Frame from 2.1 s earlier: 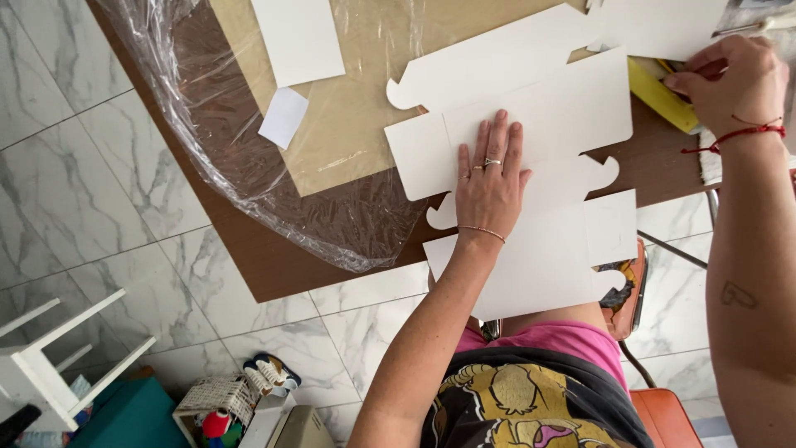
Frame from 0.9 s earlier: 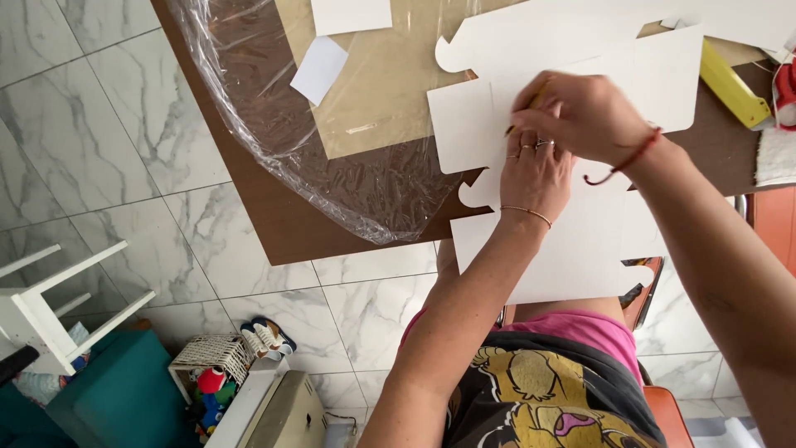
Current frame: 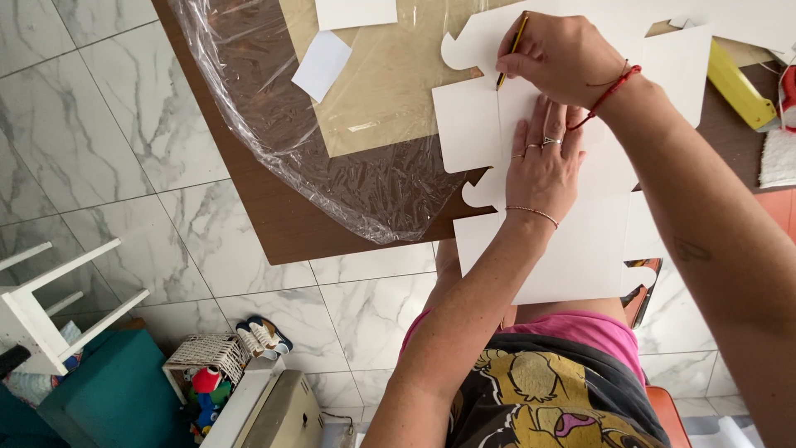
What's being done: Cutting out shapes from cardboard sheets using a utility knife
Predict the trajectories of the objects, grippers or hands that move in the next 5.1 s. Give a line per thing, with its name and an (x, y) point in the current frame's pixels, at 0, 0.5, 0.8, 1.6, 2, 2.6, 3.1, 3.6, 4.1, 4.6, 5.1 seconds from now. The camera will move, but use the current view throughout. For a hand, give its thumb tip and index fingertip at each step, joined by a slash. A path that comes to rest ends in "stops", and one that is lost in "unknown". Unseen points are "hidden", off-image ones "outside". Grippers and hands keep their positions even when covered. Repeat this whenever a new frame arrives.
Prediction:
large white die-cut cardboard box blank: (576, 141) (576, 141) (576, 141) (576, 141) (576, 141) (576, 141) (576, 141) (576, 141) (576, 141) (565, 143) (615, 133)
yellow and black pencil: (512, 50) (544, 57) (625, 39) (668, 74) (663, 148) (559, 164) (681, 138) outside outside stops
yellow utility knife: (740, 88) (740, 88) (740, 88) (740, 88) (740, 88) (740, 88) (740, 88) (740, 88) (742, 70) (748, 107) outside
white rectangular template card: (553, 106) (553, 106) (553, 106) (553, 106) (553, 106) (553, 106) (553, 106) (545, 103) (515, 95) (387, 93) (360, 92)
left hand: (576, 150)/(576, 104) (572, 147)/(577, 114) (578, 149)/(577, 101) (560, 133)/(595, 95) (564, 125)/(592, 93) (511, 126)/(560, 119) (504, 128)/(566, 121) (511, 144)/(521, 83) (478, 109)/(473, 79) (433, 130)/(402, 102) (484, 155)/(470, 118)
right hand: (501, 66)/(507, 64) (529, 65)/(530, 63) (601, 50)/(599, 49) (641, 76)/(640, 70) (641, 143)/(639, 138) (539, 162)/(537, 158) (648, 136)/(646, 139) outside (731, 91)/(754, 63) (696, 112)/(714, 103) (742, 115)/(764, 119)

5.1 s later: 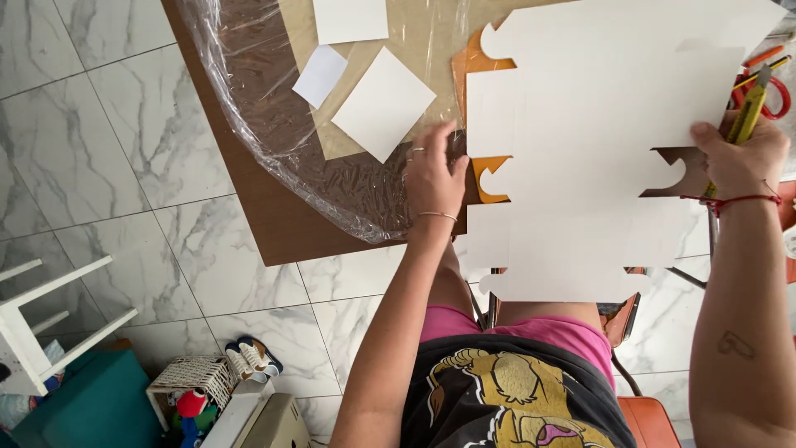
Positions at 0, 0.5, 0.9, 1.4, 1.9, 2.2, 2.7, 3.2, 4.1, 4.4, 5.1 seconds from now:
large white die-cut cardboard box blank: (585, 143) (547, 147) (546, 144) (546, 144) (546, 144) (546, 144) (546, 144) (546, 144) (543, 154) (582, 150) (587, 106)
yellow utility knife: (748, 118) (681, 98) (588, 100) (578, 95) (575, 98) (578, 108) (581, 137) (584, 166) (671, 247) (763, 212) (586, 113)
left hand: (465, 158)/(451, 123) (444, 152)/(453, 116) (545, 144)/(553, 89) (543, 147)/(551, 89) (547, 150)/(554, 89) (533, 138)/(554, 89) (549, 150)/(555, 90) (546, 149)/(556, 90) (509, 69)/(508, 12) (516, 35)/(488, 41) (449, 145)/(436, 122)
right hand: (693, 124)/(712, 127) (641, 108)/(659, 101) (594, 115)/(600, 71) (584, 112)/(590, 70) (581, 119)/(585, 76) (585, 129)/(587, 87) (588, 157)/(590, 115) (590, 187)/(592, 147) (627, 243)/(648, 248) (703, 218)/(738, 214) (591, 130)/(596, 78)

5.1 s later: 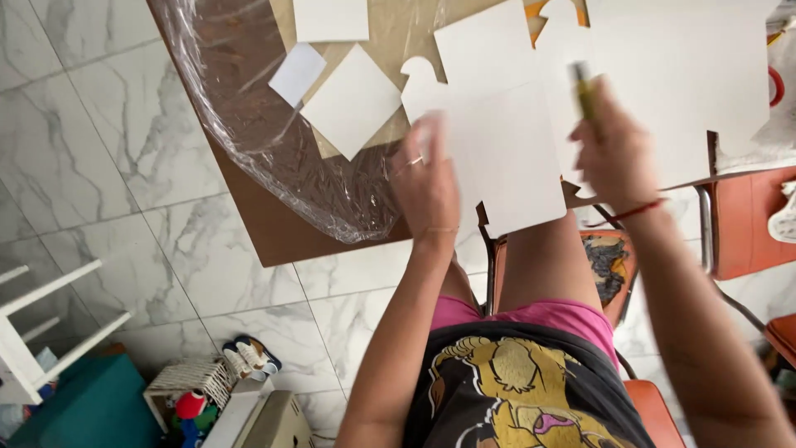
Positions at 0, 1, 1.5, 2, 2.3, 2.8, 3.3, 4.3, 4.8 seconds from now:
large white die-cut cardboard box blank: (591, 100) (594, 106) (594, 106) (594, 106) (594, 106) (594, 106) (593, 98) (567, 127) (515, 54)
yellow utility knife: (588, 106) (548, 120) (553, 144) (558, 170) (562, 186) (564, 195) (629, 211) (691, 159) (674, 47)
left hand: (450, 141)/(437, 118) (520, 162)/(516, 97) (516, 159)/(515, 98) (516, 160)/(516, 97) (519, 162)/(517, 97) (520, 162)/(517, 97) (492, 64)/(477, 5) (414, 141)/(403, 160) (427, 155)/(415, 148)
right hand: (591, 122)/(597, 70) (559, 138)/(555, 100) (565, 166)/(559, 127) (569, 193)/(565, 156) (572, 208)/(567, 172) (574, 219)/(570, 182) (620, 220)/(617, 218) (681, 157)/(677, 145) (664, 69)/(664, 71)

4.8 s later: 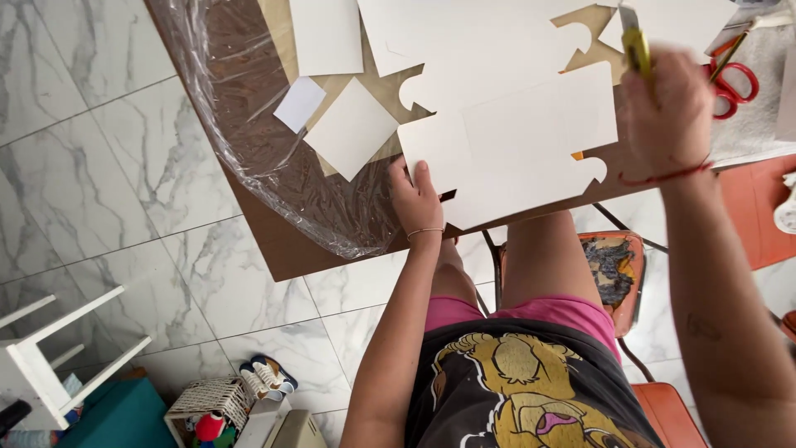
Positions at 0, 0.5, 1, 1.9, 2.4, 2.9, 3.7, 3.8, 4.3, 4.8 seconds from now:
yellow utility knife: (637, 52) (563, 117) (558, 110) (556, 115) (560, 132) (564, 158) (569, 175) (581, 182) (611, 199) (621, 188)
left hand: (419, 166)/(408, 161) (532, 151)/(537, 112) (531, 149)/(536, 102) (529, 149)/(535, 96) (534, 152)/(534, 92) (533, 149)/(536, 92) (529, 139)/(537, 90) (528, 126)/(529, 79) outside outside
right hand: (630, 72)/(630, 74) (569, 136)/(572, 97) (566, 128)/(566, 91) (566, 132)/(562, 95) (570, 150)/(564, 113) (575, 179)/(569, 142) (581, 196)/(570, 161) (591, 197)/(580, 192) (607, 187)/(595, 185) (617, 173)/(607, 167)

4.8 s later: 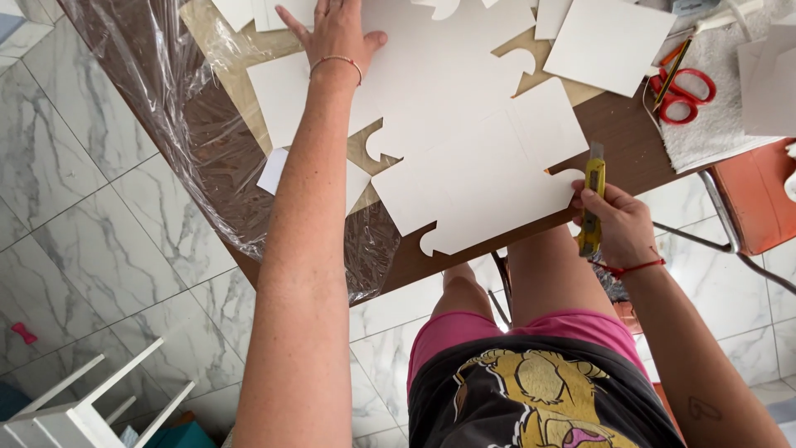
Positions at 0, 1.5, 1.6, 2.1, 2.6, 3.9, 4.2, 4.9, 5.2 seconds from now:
large white die-cut cardboard box blank: (454, 100) (493, 164) (484, 160) (408, 187) (405, 194) stops
yellow utility knife: (592, 205) (699, 147) (683, 126) (530, 140) (478, 146) (486, 175) (494, 186) (507, 213) (509, 216)
left hand: (382, 40)/outside (351, 67)/(336, 59) (323, 113)/(322, 118) (332, 245)/(294, 234) (473, 189)/(455, 138) stops
right hand: (585, 191)/(576, 186) (681, 138)/(673, 133) (658, 123)/(658, 113) (527, 152)/(525, 123) (489, 161)/(472, 127) (498, 190)/(480, 157) (508, 203)/(492, 169) (520, 232)/(504, 199) (522, 236)/(506, 203)

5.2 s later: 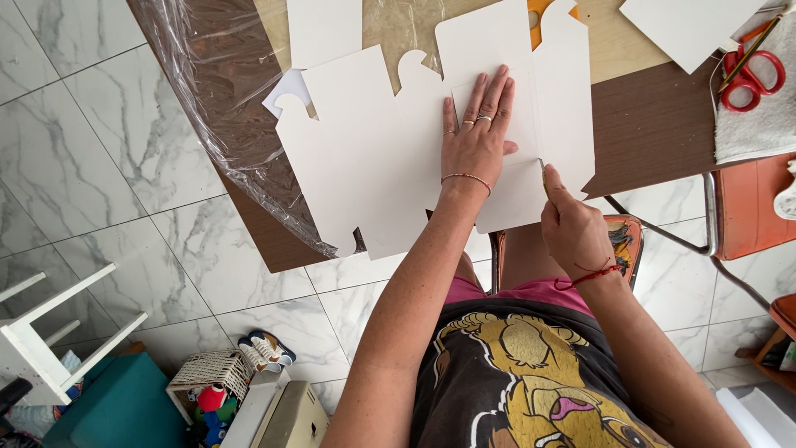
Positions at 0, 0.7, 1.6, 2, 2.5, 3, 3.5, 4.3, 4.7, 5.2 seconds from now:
large white die-cut cardboard box blank: (435, 143) (438, 135) (474, 131) (489, 155) (491, 151) (491, 151) (491, 151) (490, 152) (492, 151) (481, 135)
yellow utility knife: (546, 184) (602, 204) (643, 59) (634, 17) (535, 86) (532, 84) (533, 88) (570, 90) (567, 89) (610, 139)
left hand: (509, 145)/(508, 84) (347, 83)/(324, 44) (345, 119)/(329, 132) (400, 227)/(383, 217) (494, 136)/(495, 86) (493, 138)/(498, 82) (495, 139)/(497, 81) (443, 104)/(425, 95) (453, 101)/(435, 98) (462, 57)/(445, 57)
right hand: (556, 207)/(546, 170) (596, 194)/(588, 189) (641, 73)/(641, 74) (623, 24)/(625, 32) (541, 110)/(544, 61) (536, 106)/(540, 62) (541, 112)/(532, 74) (566, 88)/(558, 92) (563, 88)/(560, 93) (596, 136)/(599, 129)

